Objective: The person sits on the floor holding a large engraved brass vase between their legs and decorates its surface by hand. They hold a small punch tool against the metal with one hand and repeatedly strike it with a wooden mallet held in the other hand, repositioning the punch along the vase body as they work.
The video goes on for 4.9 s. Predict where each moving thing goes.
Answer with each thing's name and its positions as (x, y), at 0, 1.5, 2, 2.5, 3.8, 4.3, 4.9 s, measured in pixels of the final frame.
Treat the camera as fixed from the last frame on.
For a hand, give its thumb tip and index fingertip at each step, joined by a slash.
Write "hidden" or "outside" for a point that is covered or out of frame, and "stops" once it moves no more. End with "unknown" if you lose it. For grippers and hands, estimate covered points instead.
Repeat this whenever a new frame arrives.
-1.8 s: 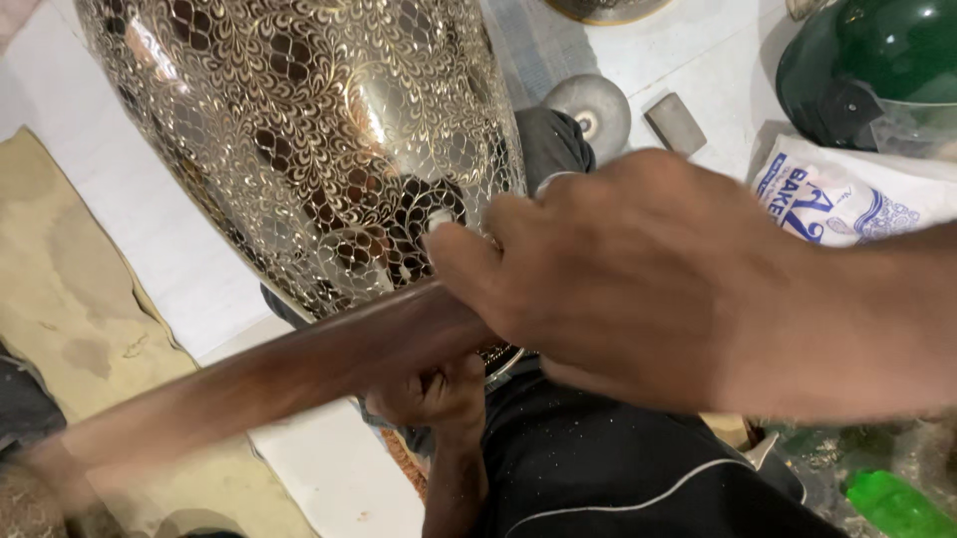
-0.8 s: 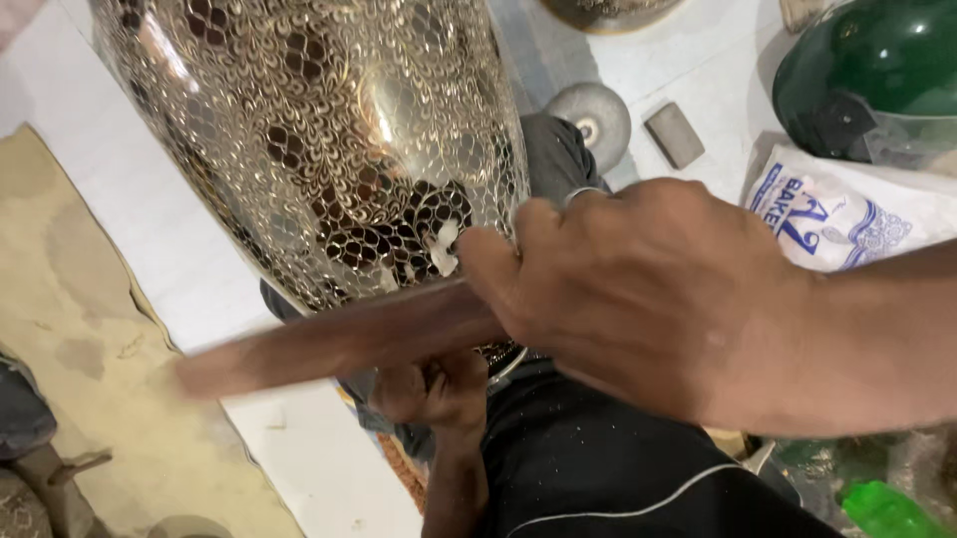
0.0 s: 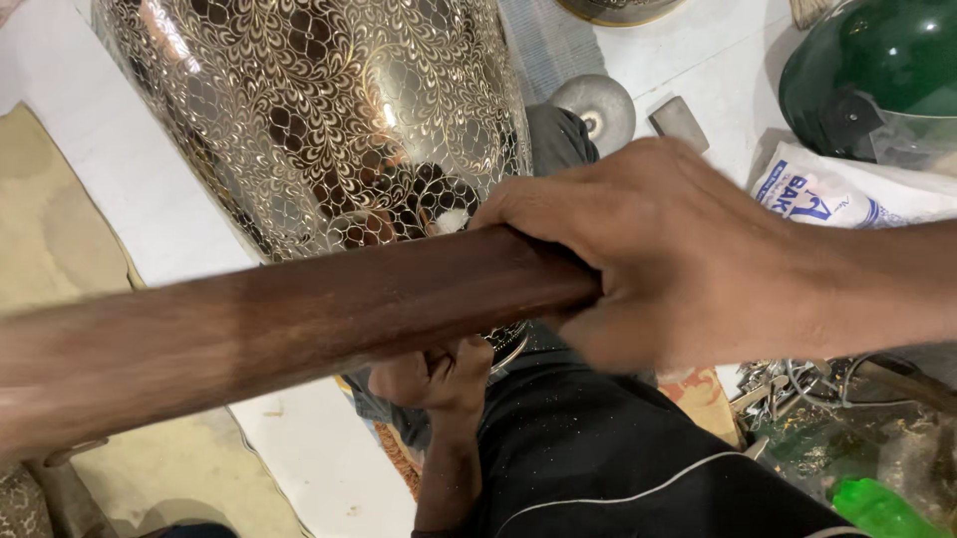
wooden mallet stick: (299, 326) (324, 332) (666, 124) (673, 129) (387, 321) (310, 343) (420, 315)
small dark metal punch: hidden hidden (331, 326) (439, 288) hidden hidden hidden
left hand: (452, 315)/(445, 327) (442, 311)/(442, 322) (372, 332)/(307, 301) (459, 295)/(420, 264) (455, 313)/(459, 317) stops
right hand: (579, 302)/(498, 251) (574, 292)/(527, 231) (625, 232)/(647, 237) (639, 256)/(647, 231) (614, 299)/(563, 261) (623, 292)/(572, 246) (633, 286)/(575, 239)

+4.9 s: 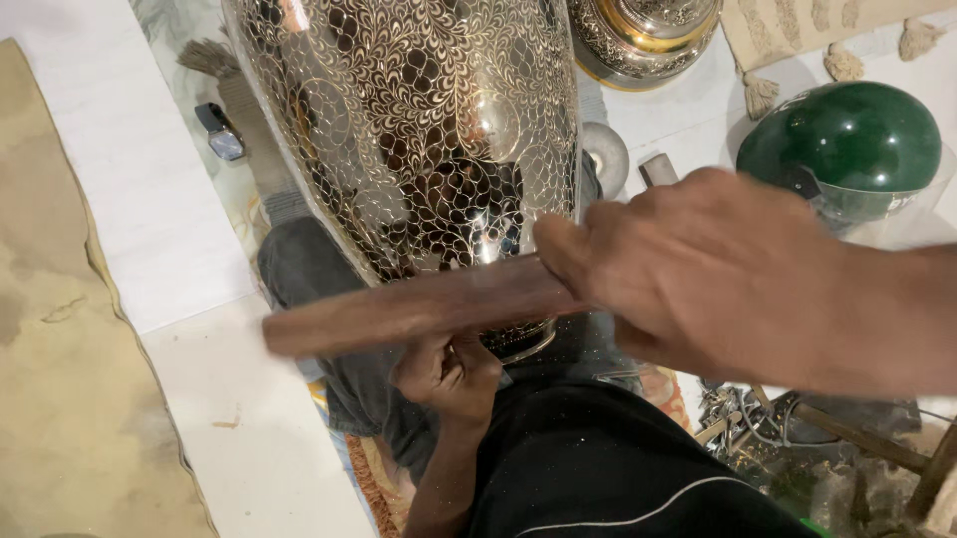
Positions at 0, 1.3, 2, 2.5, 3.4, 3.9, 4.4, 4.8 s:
wooden mallet stick: (441, 305) (447, 275) (451, 277) (426, 261) (473, 250) (507, 251) (491, 182) (518, 258)
left hand: (461, 319)/(464, 322) (466, 313)/(470, 300) (473, 308)/(475, 299) (473, 307)/(481, 295) (478, 310)/(498, 285) (481, 310)/(502, 278) stops
right hand: (653, 288)/(603, 241) (665, 278)/(627, 232) (672, 278)/(632, 251) (673, 283)/(649, 240) (696, 292)/(674, 241) (700, 276)/(677, 221) (683, 263)/(693, 223) (718, 285)/(697, 230)

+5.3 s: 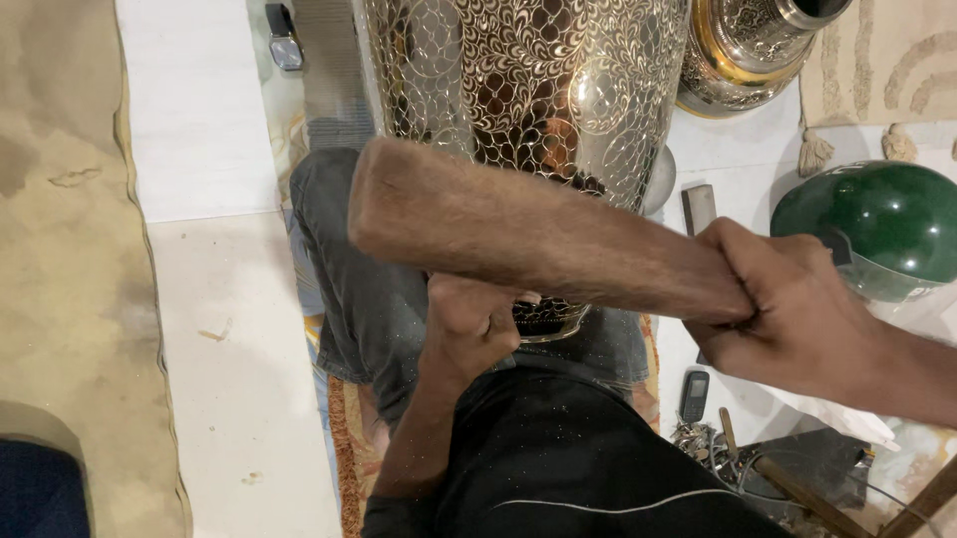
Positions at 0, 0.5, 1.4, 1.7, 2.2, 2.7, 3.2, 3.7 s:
wooden mallet stick: (546, 236) (558, 179) (514, 205) (543, 214) (743, 103) (704, 201) (801, 140) (719, 202)
small dark metal punch: (555, 269) (554, 263) hidden hidden (462, 245) (565, 240) (596, 242) (596, 238)
left hand: (498, 292)/(531, 285) (512, 277)/(545, 235) (514, 283)/(545, 234) (514, 287)/(548, 231) (485, 266)/(483, 264) (524, 251)/(561, 203) (528, 261)/(605, 216) (540, 254)/(604, 211)
right hand: (709, 322)/(709, 276) (691, 292)/(681, 238) (721, 279)/(726, 235) (705, 281)/(710, 229) (646, 252)/(677, 257) (647, 303)/(663, 291) (709, 268)/(731, 259) (724, 267)/(746, 243)

